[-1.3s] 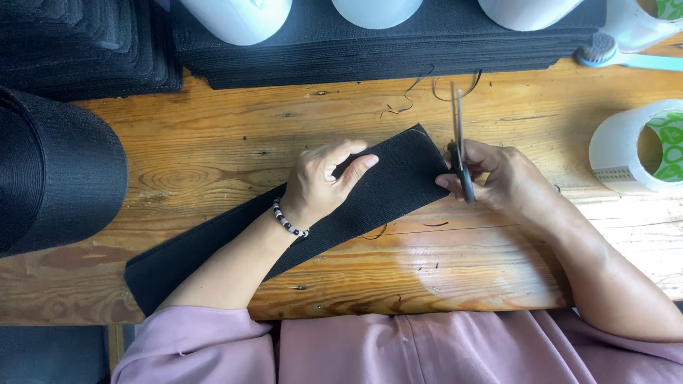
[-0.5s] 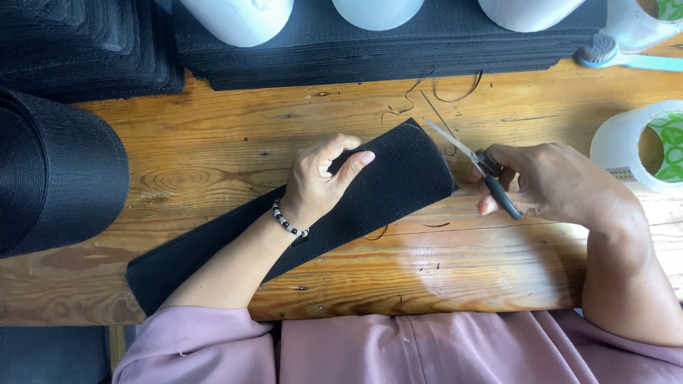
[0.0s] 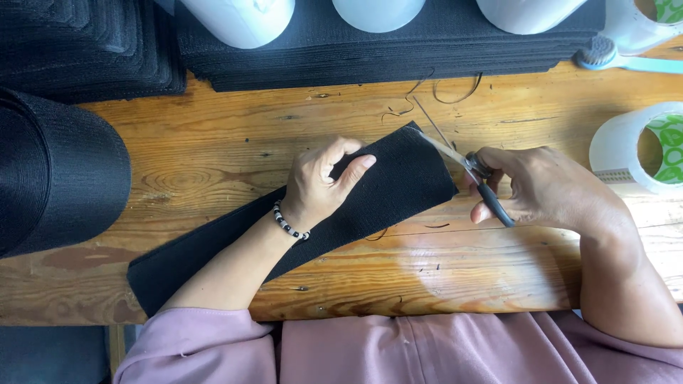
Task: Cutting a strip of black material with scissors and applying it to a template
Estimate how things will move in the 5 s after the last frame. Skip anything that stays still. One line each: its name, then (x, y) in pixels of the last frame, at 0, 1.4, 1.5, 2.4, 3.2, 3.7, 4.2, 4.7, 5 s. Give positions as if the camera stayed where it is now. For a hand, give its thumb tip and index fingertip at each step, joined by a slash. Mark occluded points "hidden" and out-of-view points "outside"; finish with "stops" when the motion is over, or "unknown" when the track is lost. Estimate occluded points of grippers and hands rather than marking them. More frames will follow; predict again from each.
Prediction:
black-handled scissors: (467, 165) (455, 157) (455, 157) (455, 150) stops
left hand: (368, 160)/(360, 151) (376, 166)/(373, 154) (376, 166)/(374, 153) (375, 165)/(371, 151) stops
right hand: (470, 218)/(478, 188) (462, 203)/(489, 178) (460, 204)/(487, 178) (456, 196)/(481, 171) (460, 200)/(480, 176) (456, 207)/(494, 182) (454, 203)/(485, 178) (455, 200)/(482, 174) (457, 201)/(478, 177)

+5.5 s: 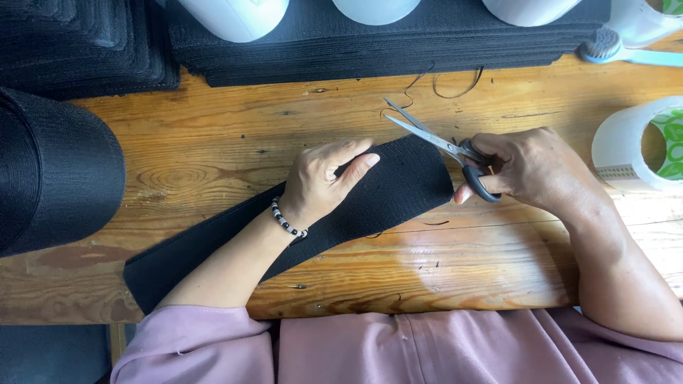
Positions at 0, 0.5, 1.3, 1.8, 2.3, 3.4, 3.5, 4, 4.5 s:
black-handled scissors: (452, 148) (454, 148) (454, 153) (452, 153) (451, 151) (471, 122) (459, 133) (432, 144) (419, 146)
long black fabric strip with template: (297, 225) (296, 225) (297, 226) (297, 226) (297, 225) (296, 225) (297, 224) (275, 231) (264, 231)
left hand: (372, 160)/(370, 144) (373, 161)/(371, 145) (372, 162)/(372, 145) (372, 163)/(372, 145) (371, 160)/(371, 144) (371, 160)/(371, 142) (369, 157)/(376, 143) (360, 161)/(355, 153) (388, 141)/(387, 136)
right hand: (456, 196)/(491, 172) (464, 187)/(484, 184) (461, 205)/(490, 177) (460, 201)/(483, 174) (456, 201)/(490, 174) (446, 170)/(444, 145) (430, 173)/(435, 148) (412, 165)/(424, 160) (400, 163)/(418, 164)

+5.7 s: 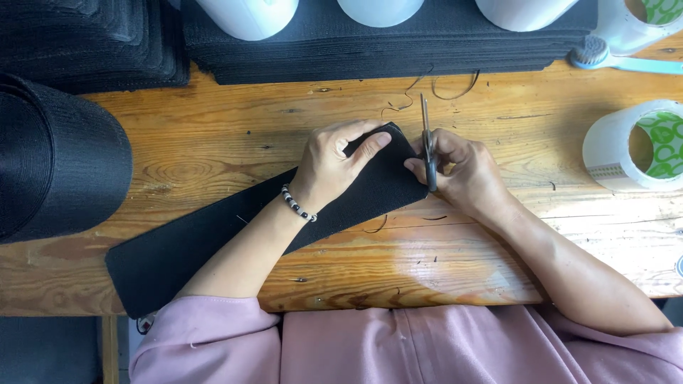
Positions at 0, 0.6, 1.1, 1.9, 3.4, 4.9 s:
left hand: (386, 134)/(387, 128) (380, 140)/(385, 136) (383, 143)/(380, 137) (385, 150)/(386, 143) (384, 149)/(388, 147) (393, 156)/(392, 150)
right hand: (406, 165)/(415, 156) (411, 179)/(418, 167) (445, 194)/(460, 175) (445, 204)/(466, 175) (440, 202)/(477, 171) (438, 199)/(471, 172)

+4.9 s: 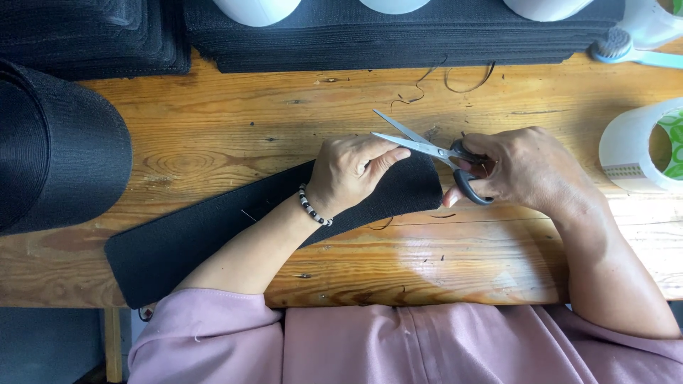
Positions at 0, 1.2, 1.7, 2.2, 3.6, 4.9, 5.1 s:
black-handled scissors: (442, 153) (447, 159) (444, 160) (452, 145) (472, 113) (436, 147) (433, 148)
long black fabric strip with template: (276, 219) (278, 219) (278, 219) (276, 220) (284, 206) (278, 207) (279, 208)
left hand: (403, 153)/(402, 147) (393, 147)/(389, 142) (392, 147)/(390, 143) (382, 129)/(384, 125) (353, 126)/(334, 123) (348, 118)/(327, 116) (348, 117)/(329, 117)
right hand: (447, 198)/(482, 170) (452, 210)/(486, 178) (452, 213)/(483, 181) (431, 187)/(437, 179) (428, 149)/(438, 148) (419, 185)/(431, 174) (416, 188)/(428, 176)

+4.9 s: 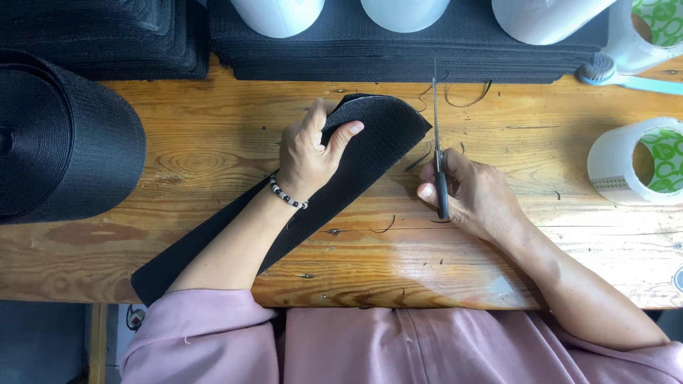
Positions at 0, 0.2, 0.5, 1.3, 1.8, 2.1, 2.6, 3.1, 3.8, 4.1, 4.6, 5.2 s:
right hand: (421, 187)/(432, 178) (418, 189)/(429, 180) (418, 190)/(428, 180) (418, 189)/(429, 184) (416, 190)/(430, 188) (417, 189)/(431, 188) (417, 187)/(432, 192) (415, 193)/(424, 187) (415, 192)/(424, 187) (414, 192)/(425, 187) (414, 190)/(428, 190) (415, 191)/(430, 191)

